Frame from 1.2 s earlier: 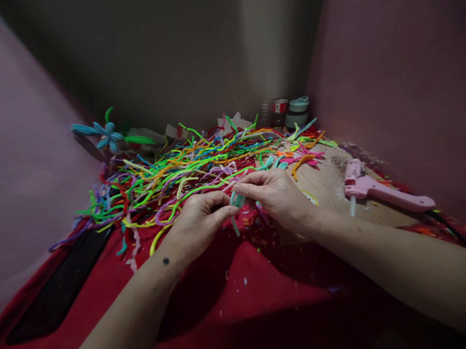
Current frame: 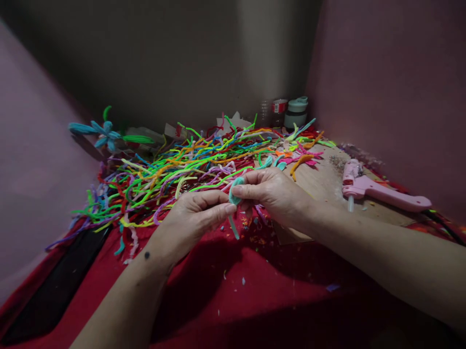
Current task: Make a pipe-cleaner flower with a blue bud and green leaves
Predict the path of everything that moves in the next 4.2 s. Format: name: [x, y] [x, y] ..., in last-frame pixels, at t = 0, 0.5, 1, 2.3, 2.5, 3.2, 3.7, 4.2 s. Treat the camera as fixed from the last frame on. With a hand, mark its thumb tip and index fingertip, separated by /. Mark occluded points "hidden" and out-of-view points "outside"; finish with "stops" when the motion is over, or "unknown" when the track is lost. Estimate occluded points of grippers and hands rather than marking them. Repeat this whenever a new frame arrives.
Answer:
mint-blue pipe-cleaner petal: [235, 194] [236, 196] [236, 199] [230, 187] [233, 184] [236, 187] [228, 190] [224, 194]
left hand: [236, 208]/[236, 212] [240, 207]/[230, 221] [239, 211]/[231, 223] [236, 203]/[239, 208] [227, 194]/[226, 192] [222, 201]/[222, 206] [231, 199]/[233, 192] [233, 201]/[233, 200]
right hand: [229, 192]/[235, 201] [234, 182]/[235, 195] [231, 185]/[235, 195] [229, 191]/[231, 207] [229, 188]/[241, 205] [235, 202]/[243, 208] [230, 206]/[244, 213] [234, 210]/[245, 216]

